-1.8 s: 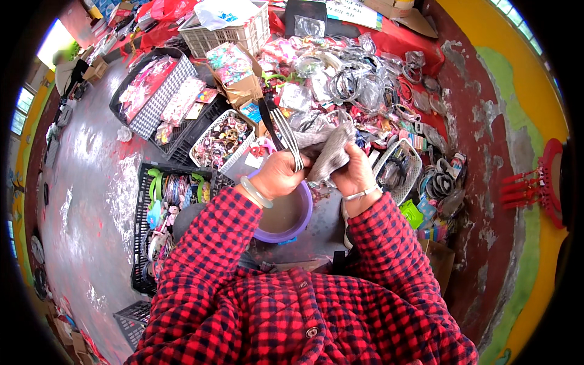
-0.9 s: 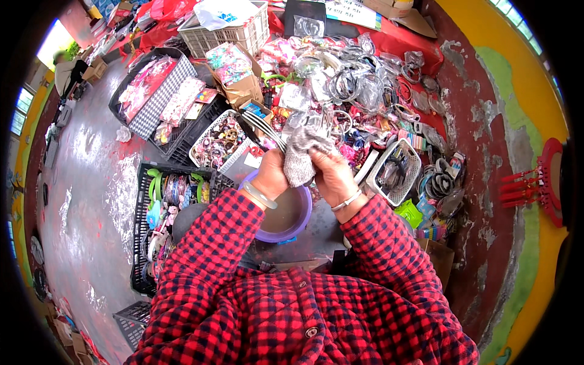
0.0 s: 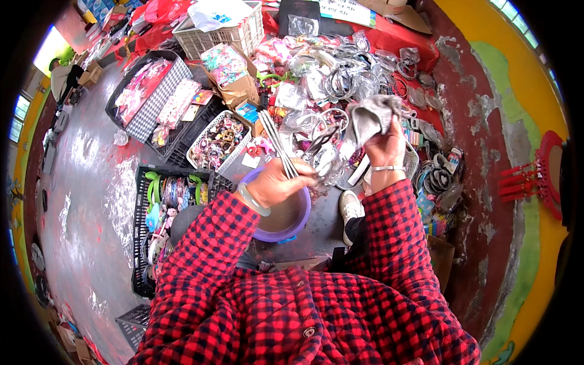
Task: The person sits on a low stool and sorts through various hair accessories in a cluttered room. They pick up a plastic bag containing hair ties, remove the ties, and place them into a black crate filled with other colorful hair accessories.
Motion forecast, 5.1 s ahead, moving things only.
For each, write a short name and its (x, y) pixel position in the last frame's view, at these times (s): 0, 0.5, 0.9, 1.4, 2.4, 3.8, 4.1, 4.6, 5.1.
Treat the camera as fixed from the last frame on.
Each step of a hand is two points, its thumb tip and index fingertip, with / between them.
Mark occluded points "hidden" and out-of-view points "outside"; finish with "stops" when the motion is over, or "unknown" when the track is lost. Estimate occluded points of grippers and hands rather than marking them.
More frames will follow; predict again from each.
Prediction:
bunch of thin headbands: (285, 151) (269, 138) (274, 136) (271, 140) (268, 147) (272, 131) (267, 121) (288, 142) (306, 136)
grey-brown cloth: (370, 120) (329, 142) (322, 145) (300, 168) (295, 172) (321, 152) (299, 171) (316, 164) (333, 160)
left hand: (310, 181)/(314, 177) (292, 148)/(296, 135) (304, 157)/(309, 151) (287, 135)/(294, 134) (275, 132)/(283, 139) (291, 139)/(288, 124) (275, 129)/(291, 130) (289, 131)/(308, 136) (283, 140)/(280, 144)
right hand: (395, 115)/(381, 104) (347, 134)/(331, 131) (326, 136)/(319, 129) (298, 169)/(295, 160) (303, 180)/(296, 163) (342, 138)/(325, 136) (294, 166)/(290, 154) (325, 145)/(308, 141) (353, 144)/(336, 136)

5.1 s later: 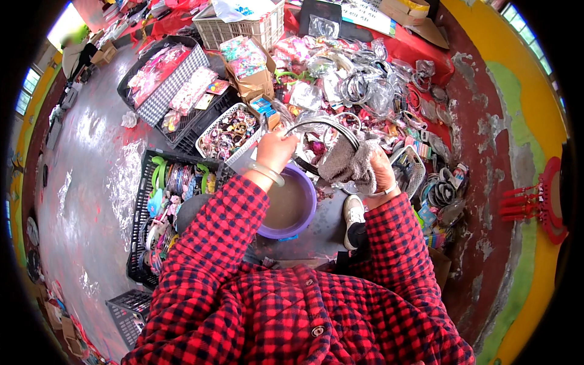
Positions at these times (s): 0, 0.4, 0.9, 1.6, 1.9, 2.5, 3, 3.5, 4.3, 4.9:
bunch of thin headbands: (321, 137) (284, 133) (305, 147) (298, 148) (299, 144) (289, 123) (312, 160) (302, 140) (335, 158) (324, 145)
grey-brown cloth: (349, 162) (348, 145) (320, 173) (314, 173) (312, 171) (353, 137) (348, 152) (338, 148) (348, 153) (382, 137)
left hand: (298, 138)/(294, 142) (284, 123)/(285, 120) (307, 136)/(307, 132) (297, 129)/(304, 131) (293, 127)/(299, 128) (281, 117)/(290, 114) (315, 172)/(321, 163) (308, 138)/(312, 142) (327, 183)/(324, 185) (310, 144)/(315, 140)
right hand: (371, 149)/(354, 139) (351, 145)/(350, 129) (317, 175)/(316, 170) (309, 178)/(303, 171) (312, 171)/(312, 164) (375, 131)/(359, 123) (373, 130)/(358, 131) (371, 135)/(344, 127) (355, 138)/(343, 134) (412, 129)/(404, 117)

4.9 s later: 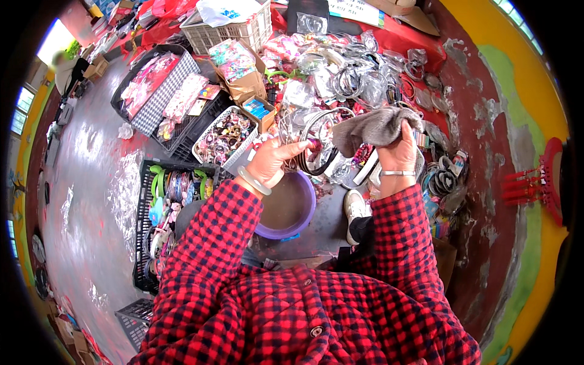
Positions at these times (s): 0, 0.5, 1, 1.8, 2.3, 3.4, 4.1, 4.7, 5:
bunch of thin headbands: (315, 141) (292, 134) (285, 139) (290, 150) (293, 153) (289, 153) (288, 151) (274, 140) (270, 141)
grey-brown cloth: (374, 129) (394, 124) (352, 138) (315, 151) (317, 146) (314, 148) (311, 151) (310, 160) (322, 149)
left hand: (300, 142)/(306, 137) (266, 120)/(274, 120) (275, 123)/(278, 123) (286, 129)/(296, 133) (295, 135)/(303, 135) (283, 127)/(287, 130) (282, 127)/(287, 132) (257, 113)/(260, 117) (255, 114)/(261, 116)
right hand: (404, 119)/(395, 107) (436, 125)/(429, 111) (369, 126)/(366, 108) (308, 154)/(302, 144) (308, 149)/(304, 148) (313, 147)/(303, 142) (306, 152)/(298, 146) (310, 160)/(300, 154) (342, 131)/(332, 124)

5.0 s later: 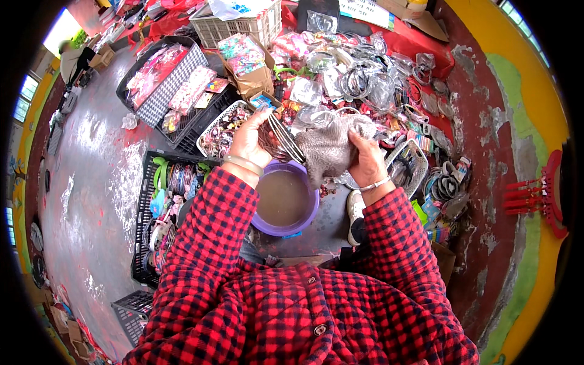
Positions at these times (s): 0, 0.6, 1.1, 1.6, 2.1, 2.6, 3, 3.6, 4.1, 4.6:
bunch of thin headbands: (280, 137) (301, 156) (292, 144) (308, 144) (291, 136) (289, 137) (280, 130) (293, 138) (263, 114) (289, 133)
grey-brown cloth: (331, 148) (339, 147) (321, 164) (330, 156) (322, 153) (336, 147) (322, 160) (329, 161) (347, 152) (338, 148)
left hand: (266, 109)/(272, 111) (301, 130)/(306, 134) (275, 112)/(286, 117) (307, 129)/(315, 130) (278, 116)/(288, 116) (269, 107)/(277, 110) (261, 105)/(270, 108) (277, 111)/(295, 114) (232, 96)/(242, 99) (270, 112)/(295, 115)
right hand: (353, 131)/(343, 123) (361, 127)/(344, 122) (318, 172)/(309, 168) (323, 151)/(315, 152) (318, 155)/(310, 145) (353, 130)/(342, 126) (323, 157)/(313, 141) (321, 156)/(313, 151) (348, 137)/(342, 130) (349, 128)/(341, 118)

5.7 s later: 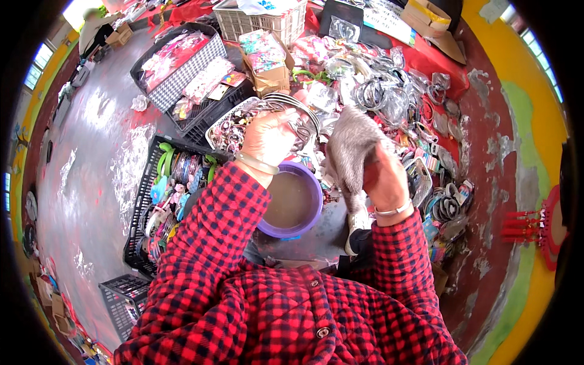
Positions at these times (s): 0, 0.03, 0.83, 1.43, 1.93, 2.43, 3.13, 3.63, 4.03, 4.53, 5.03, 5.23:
bunch of thin headbands: (294, 117) (294, 117) (295, 115) (306, 131) (310, 134) (325, 134) (311, 134) (327, 132) (315, 133) (304, 123) (308, 129) (311, 122)
grey-brown cloth: (352, 148) (357, 147) (354, 172) (338, 176) (356, 173) (353, 174) (344, 176) (348, 175) (343, 177) stops
left hand: (286, 110)/(297, 96) (285, 111)/(297, 96) (284, 118)/(298, 97) (298, 127)/(308, 114) (334, 134)/(340, 127) (331, 137)/(345, 140) (315, 132)/(320, 123) (329, 137)/(340, 139) (311, 124)/(321, 125) (276, 97)/(291, 94) (293, 104)/(308, 109) (288, 102)/(300, 105)
right hand: (380, 146)/(366, 137) (391, 151)/(375, 137) (342, 165)/(347, 150) (324, 166)/(323, 161) (339, 168)/(336, 157) (341, 172)/(337, 163) (334, 182)/(329, 164) (331, 187)/(325, 165) (328, 184)/(320, 164) (320, 190)/(317, 171) (317, 170)/(319, 159) (315, 173)/(319, 160)

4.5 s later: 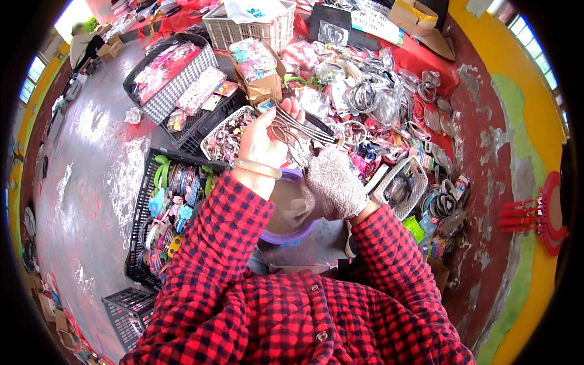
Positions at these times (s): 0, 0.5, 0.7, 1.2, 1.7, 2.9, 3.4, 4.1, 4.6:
bunch of thin headbands: (299, 130) (303, 136) (306, 129) (306, 126) (290, 126) (330, 206) (327, 202) (328, 199) (321, 200)
grey-brown cloth: (334, 182) (339, 178) (336, 180) (338, 184) (358, 182) (354, 192) (363, 191) (377, 189) (356, 191)
left hand: (271, 106)/(285, 102) (288, 113)/(302, 117) (283, 110)/(294, 113) (275, 107)/(284, 108) (281, 107)/(292, 119) (324, 214)/(325, 203) (317, 215)/(324, 204) (305, 211)/(314, 199) (318, 214)/(325, 204)
right hand: (318, 196)/(314, 177) (314, 176)/(315, 166) (312, 179)/(315, 166) (313, 187)/(318, 168) (331, 192)/(337, 168) (328, 194)/(329, 193) (336, 197)/(333, 196) (349, 185)/(348, 185) (332, 195)/(335, 194)

